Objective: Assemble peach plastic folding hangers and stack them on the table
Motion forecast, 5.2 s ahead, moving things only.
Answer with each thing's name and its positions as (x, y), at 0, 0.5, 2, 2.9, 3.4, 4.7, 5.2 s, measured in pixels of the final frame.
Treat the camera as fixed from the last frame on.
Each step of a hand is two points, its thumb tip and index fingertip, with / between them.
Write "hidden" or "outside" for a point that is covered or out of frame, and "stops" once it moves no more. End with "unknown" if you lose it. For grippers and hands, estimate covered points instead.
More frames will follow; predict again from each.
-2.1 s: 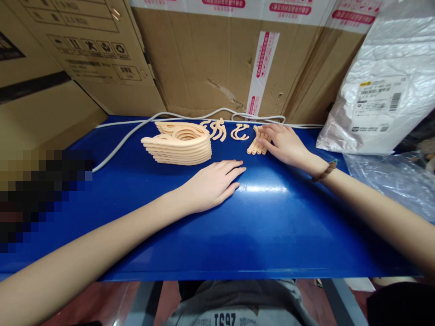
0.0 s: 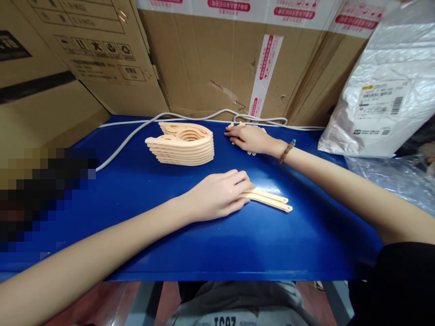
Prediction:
peach plastic hanger hook: hidden hidden hidden hidden (254, 145) (274, 148) (273, 162)
small peach plastic hanger clip: hidden (251, 141) (251, 157) (261, 172) (263, 160) stops
small peach plastic hanger clip: hidden (244, 138) (244, 155) (253, 172) (254, 164) stops
small peach plastic hanger clip: (230, 135) (241, 135) (238, 140) stops
left hand: (249, 199)/(252, 192) (249, 198)/(252, 192) (249, 197)/(252, 191) (248, 204)/(254, 196) (248, 202)/(254, 188) (252, 200)/(248, 182) (246, 203)/(249, 181)
right hand: (231, 138)/(224, 134) (232, 123)/(229, 122) (241, 132)/(236, 130) (247, 167)/(231, 152) (256, 146)/(249, 141) (263, 166)/(265, 168) (261, 181)/(262, 184)

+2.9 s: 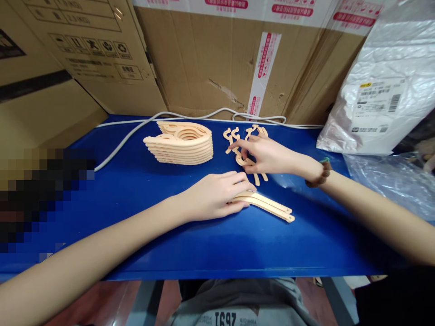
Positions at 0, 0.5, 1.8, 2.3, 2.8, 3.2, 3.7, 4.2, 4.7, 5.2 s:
peach plastic hanger arm: (264, 206) (262, 199) (262, 197) (260, 197) (263, 195) (264, 194) (263, 194) (266, 200) (258, 186) (228, 186)
peach plastic hanger arm: (262, 198) (262, 193) (261, 191) stops
peach plastic hanger hook: hidden (253, 144) (272, 146) (271, 161) (272, 156) (269, 156) (271, 155) (269, 157) stops
small peach plastic hanger clip: (260, 170) (262, 158) stops
left hand: (247, 202)/(254, 194) (248, 200)/(253, 186) (251, 198)/(247, 180) (246, 202)/(249, 179) (244, 194)/(241, 193) (245, 193)/(246, 190) (245, 193)/(245, 190) (248, 193)/(241, 193) (244, 171)/(241, 168) (236, 159)/(237, 160)
right hand: (246, 165)/(230, 151) (255, 145)/(248, 140) (263, 165)/(265, 166) (260, 179)/(262, 183) (265, 166)/(262, 174) (268, 163)/(263, 166) (266, 166)/(265, 164) (265, 167)/(262, 165) stops

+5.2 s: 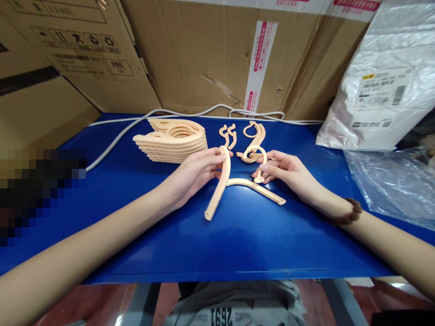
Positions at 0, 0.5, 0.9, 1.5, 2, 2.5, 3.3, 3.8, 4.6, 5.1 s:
peach plastic hanger arm: (222, 185) (208, 182) (217, 176) (219, 178) (222, 180) (230, 167) (235, 171) (234, 172) (234, 174) (234, 178)
peach plastic hanger hook: (264, 155) (264, 156) (264, 155) (265, 156) (265, 156) (271, 152) stops
left hand: (229, 156)/(231, 158) (232, 156)/(226, 178) (232, 160)/(224, 181) (231, 184)/(225, 181) (239, 185)/(229, 184) (238, 169)/(230, 170) (240, 175)/(239, 170) (239, 175)/(240, 172) (239, 177)/(241, 174) (240, 182)/(244, 177)
right hand: (260, 165)/(259, 164) (259, 166)/(257, 164) (259, 166)/(258, 165) (260, 166)/(258, 165) (259, 167)/(259, 165) (260, 165)/(266, 162) (262, 165)/(261, 147) (264, 163)/(263, 144) (264, 164)/(263, 145) (264, 166)/(259, 149)

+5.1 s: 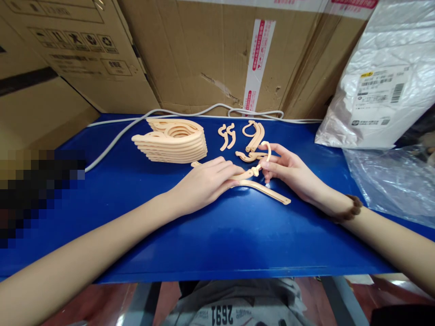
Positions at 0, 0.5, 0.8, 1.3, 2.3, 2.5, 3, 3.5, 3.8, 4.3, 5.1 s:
peach plastic hanger arm: (233, 177) (233, 178) (232, 177) (233, 179) (234, 179) (234, 178) (235, 178) (237, 179) (236, 179) (239, 182) (223, 184)
peach plastic hanger hook: (269, 152) (270, 151) (270, 152) (269, 154) (270, 156) (270, 156) (273, 156) (274, 157) (278, 157) (274, 164) (261, 149)
right hand: (262, 165)/(258, 148) (263, 165)/(258, 148) (262, 165)/(258, 149) (261, 167)/(259, 153) (261, 167)/(259, 154) (260, 168)/(259, 155) (261, 167)/(260, 149) (263, 166)/(256, 144) (264, 167)/(258, 137) (265, 170)/(256, 153) (251, 186)/(248, 150)

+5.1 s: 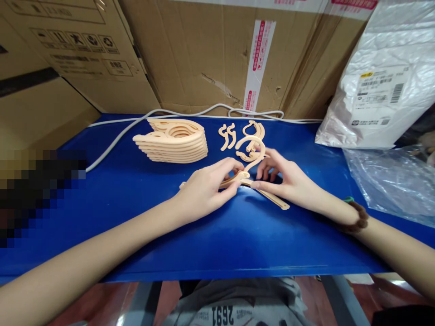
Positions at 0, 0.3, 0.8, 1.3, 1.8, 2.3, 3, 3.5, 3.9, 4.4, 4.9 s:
peach plastic hanger arm: (224, 184) (224, 187) (215, 194) (215, 194) (217, 198) (216, 199) (216, 199) (220, 197) (223, 198) (215, 194) (208, 189)
peach plastic hanger hook: (262, 149) (255, 149) (242, 152) (241, 155) (246, 161) (246, 161) (246, 159) (246, 160) (247, 161) (253, 164) (253, 164)
left hand: (241, 181)/(243, 176) (245, 176)/(238, 181) (241, 175)/(235, 179) (240, 172)/(244, 171) (242, 178)/(246, 179) (241, 183)/(244, 183) (242, 181)/(245, 181) (242, 179)/(245, 191) (243, 181)/(246, 194) (244, 191)/(242, 193) (240, 192)/(232, 189)
right hand: (252, 186)/(248, 150) (257, 185)/(254, 183) (259, 178)/(255, 183) (250, 197)/(254, 191) (250, 191)/(256, 188) (249, 195)/(255, 191) (248, 192)/(252, 190) (248, 192)/(253, 188) (247, 191)/(252, 188) (248, 194)/(252, 190) (252, 190)/(256, 184)

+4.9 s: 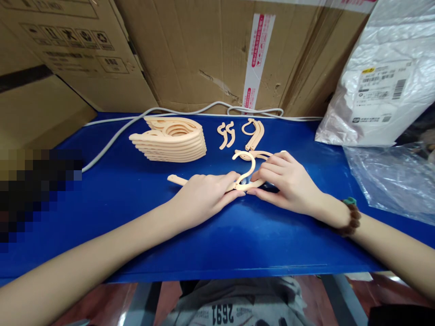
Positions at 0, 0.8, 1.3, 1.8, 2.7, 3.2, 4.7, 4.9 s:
peach plastic hanger arm: (207, 188) (205, 188) (207, 188) (229, 193) (250, 187) (252, 191) (266, 191) (266, 191)
peach plastic hanger arm: (260, 182) (257, 166) (258, 167) (261, 157) (258, 154) (255, 157) (263, 158) (261, 159)
peach plastic hanger hook: (253, 163) (252, 161) (253, 162) (254, 159) (255, 161) (254, 164) (263, 165) (262, 165)
small peach plastic hanger clip: (262, 153) (262, 153) (262, 153) (262, 153) (262, 153) (262, 153) (230, 191) (230, 191)
small peach plastic hanger clip: (249, 158) (249, 158) (249, 158) (249, 158) (249, 158) (249, 158) (213, 197) (211, 197)
left hand: (240, 191)/(231, 188) (239, 190)/(233, 186) (240, 193)/(231, 190) (242, 196)/(244, 187) (240, 189)/(248, 183) (241, 192)/(249, 186) (240, 182)/(229, 182) (237, 179)/(229, 178)
right hand: (251, 189)/(255, 183) (256, 183)/(249, 177) (254, 185)/(246, 173) (256, 175)/(258, 176) (266, 165)/(257, 165) (265, 165)/(258, 169) (273, 160)/(268, 163) (272, 161)/(267, 163)

